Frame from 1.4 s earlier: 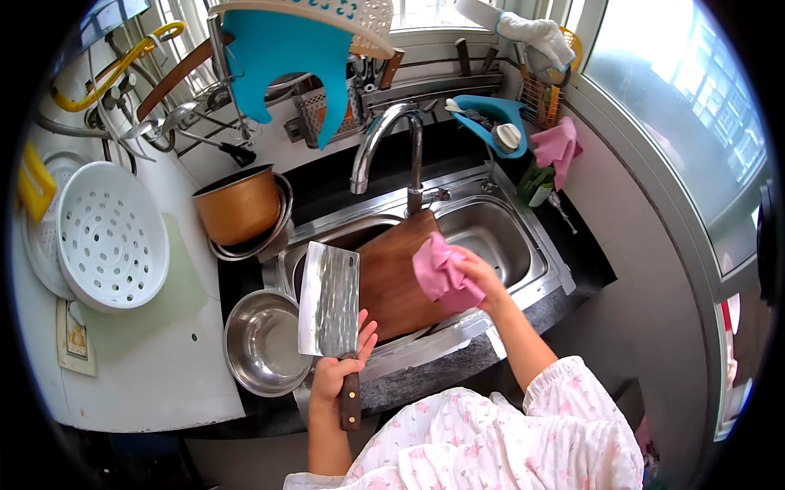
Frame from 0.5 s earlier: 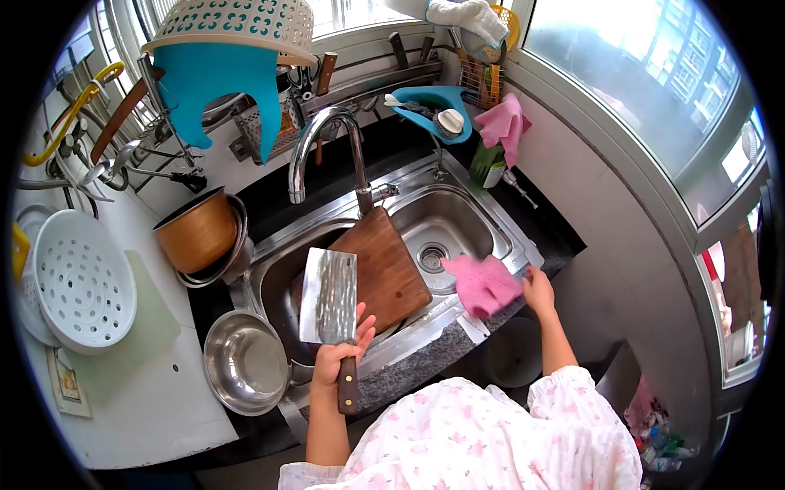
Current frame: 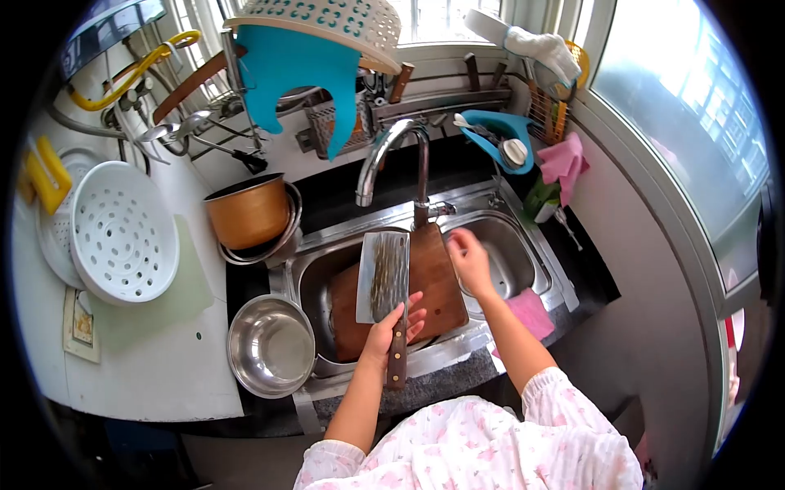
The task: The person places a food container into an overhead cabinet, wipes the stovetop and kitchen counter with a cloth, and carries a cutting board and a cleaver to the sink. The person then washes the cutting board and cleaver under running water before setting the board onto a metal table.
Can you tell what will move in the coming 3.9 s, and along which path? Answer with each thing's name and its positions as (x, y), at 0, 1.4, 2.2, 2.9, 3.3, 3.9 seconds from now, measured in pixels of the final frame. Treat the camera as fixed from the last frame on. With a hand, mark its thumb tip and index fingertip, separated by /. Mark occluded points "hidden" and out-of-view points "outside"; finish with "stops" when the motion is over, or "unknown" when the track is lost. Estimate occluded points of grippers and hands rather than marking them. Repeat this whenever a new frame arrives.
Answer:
steel cleaver with wooden handle: (385, 292) (364, 268) (343, 281) (364, 271) (351, 264) (358, 282)
left hand: (400, 309)/(414, 301) (366, 271)/(386, 258) (381, 260)/(357, 251) (353, 243)/(326, 238) (384, 286)/(364, 271) (403, 287)/(396, 267)
right hand: (461, 236)/(466, 224) (392, 310)/(399, 306) (389, 321)/(389, 309) (391, 315)/(392, 298) (388, 309)/(391, 293) (414, 297)/(410, 291)

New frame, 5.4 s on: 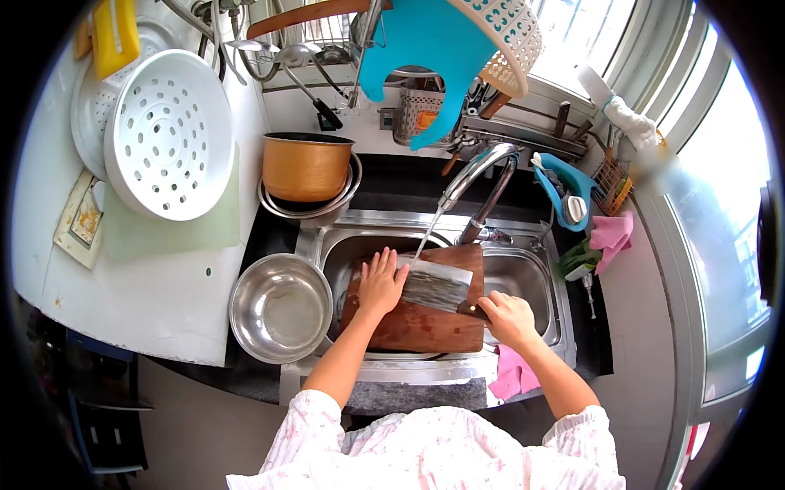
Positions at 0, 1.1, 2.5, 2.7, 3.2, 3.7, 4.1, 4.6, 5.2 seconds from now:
steel cleaver with wooden handle: (439, 289) (570, 312) (577, 355) (611, 240) (554, 98) (536, 103) (531, 119) stops
chrome gooseneck faucet: (493, 156) (493, 156) (493, 156) (493, 156) (493, 156) (493, 156) (493, 156) (490, 161) (530, 172)
left hand: (402, 268)/(388, 253) (435, 323)/(422, 299) stops
right hand: (492, 315)/(487, 305) (609, 341)/(609, 334) (628, 384)/(623, 368) (659, 249)/(659, 239) (572, 76)/(569, 80) (545, 81)/(543, 84) (536, 109)/(530, 109) (459, 194)/(452, 183) (523, 230)/(515, 224)

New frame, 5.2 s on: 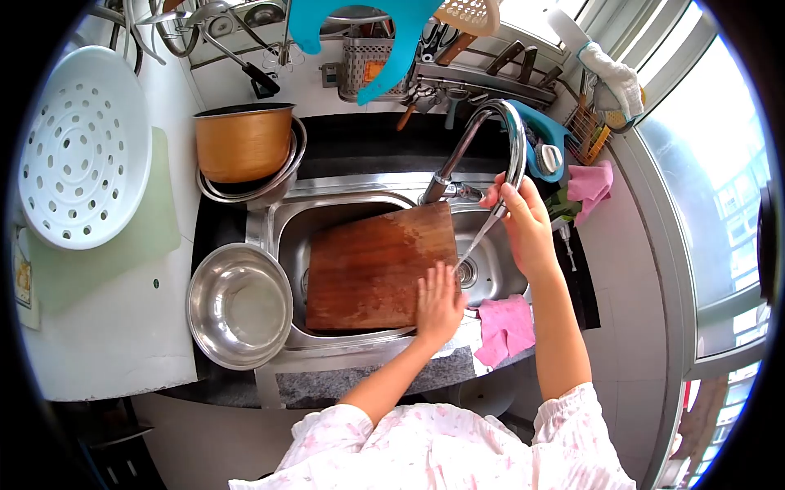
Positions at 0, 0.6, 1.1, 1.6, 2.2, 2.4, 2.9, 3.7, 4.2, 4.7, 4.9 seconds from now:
chrome gooseneck faucet: (510, 118) (493, 118) (485, 122) (493, 119) (488, 104) (488, 104) (496, 114) (501, 116) (491, 109) stops
left hand: (471, 290)/(452, 264) (397, 285)/(367, 279) (364, 270)/(334, 275) (400, 288)/(367, 286) (446, 222)/(436, 202) (400, 223)/(387, 209) (409, 274)/(383, 263) (351, 280)/(324, 287) (357, 241)/(332, 240) (351, 249)/(327, 249) (352, 254)/(327, 252)
right hand: (508, 188)/(496, 180) (469, 177)/(461, 176) (473, 179)/(463, 177) (473, 177)/(462, 174) (487, 182)/(477, 173) (484, 182)/(474, 173) (484, 184)/(473, 178) (486, 184)/(472, 179) (483, 184)/(473, 174) (481, 184)/(468, 174) (479, 183)/(466, 171)

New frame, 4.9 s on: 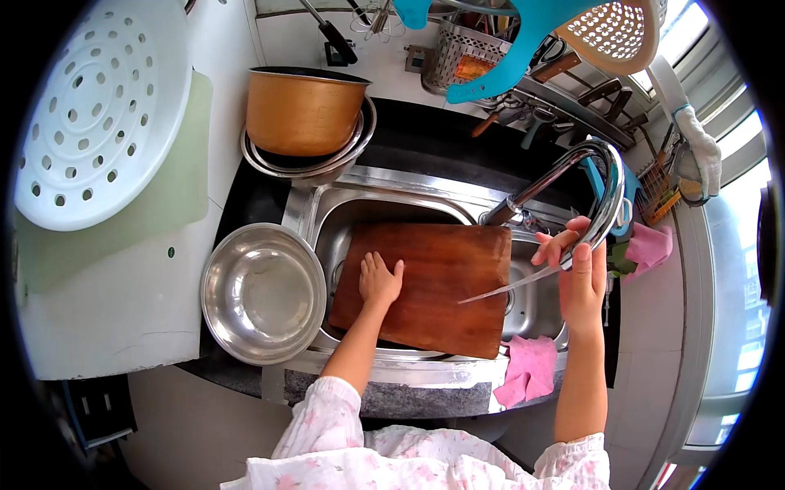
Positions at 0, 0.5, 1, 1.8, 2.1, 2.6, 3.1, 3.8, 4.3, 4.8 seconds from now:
left hand: (397, 258)/(370, 249) (393, 270)/(366, 255) (414, 271)/(385, 258) (395, 253)/(369, 242) (453, 281)/(430, 264) (504, 255)/(497, 230) (375, 284)/(348, 283) (467, 301)/(438, 282) (450, 260)/(435, 240) (352, 284)/(335, 285)
right hand: (586, 246)/(571, 224) (587, 245)/(571, 224) (572, 229)/(557, 211) (553, 215)/(541, 201) (556, 219)/(542, 205) (557, 227)/(544, 210) (575, 240)/(562, 230) (536, 237)/(544, 225) (535, 242)/(547, 226) (510, 295)/(522, 277)

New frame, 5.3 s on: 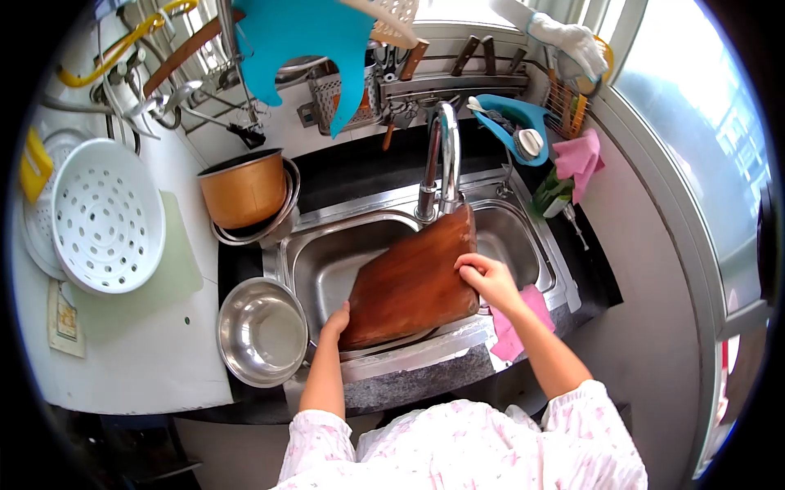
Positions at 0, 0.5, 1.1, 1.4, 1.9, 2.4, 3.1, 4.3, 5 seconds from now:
wooden cutting board: (411, 282) (449, 261) (493, 241) (486, 242) (486, 240) (484, 237) (494, 253) (510, 304) (619, 424)
left hand: (347, 300)/(349, 314) (339, 280)/(359, 294) (372, 268)/(394, 288) (374, 272)/(393, 292) (375, 274)/(394, 293) (376, 273)/(396, 292) (382, 278)/(397, 282) (406, 288)/(407, 302) (583, 400)/(585, 379)
right hand: (466, 263)/(462, 260) (554, 180)/(535, 184) (587, 165)/(568, 168) (578, 161)/(559, 166) (570, 154)/(555, 156) (570, 154)/(554, 157) (581, 185)/(562, 198) (581, 383)/(584, 365) outside/(630, 482)

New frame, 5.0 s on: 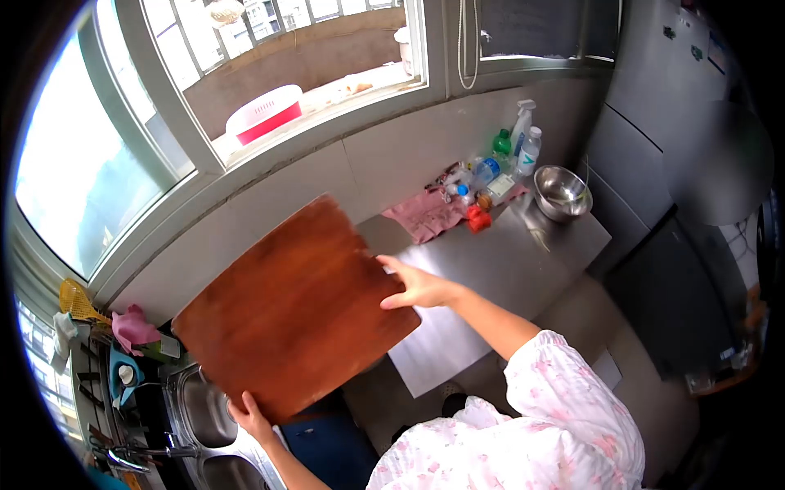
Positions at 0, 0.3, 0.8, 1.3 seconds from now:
wooden cutting board: (298, 309) (334, 220) (367, 192) (365, 197)
left hand: (246, 386)/(235, 379) (305, 283)/(290, 281) (331, 236)/(315, 235) (326, 255)/(310, 258)
right hand: (391, 300)/(387, 251) (426, 211)/(426, 180) (436, 190)/(443, 166) (543, 233)/(547, 223)

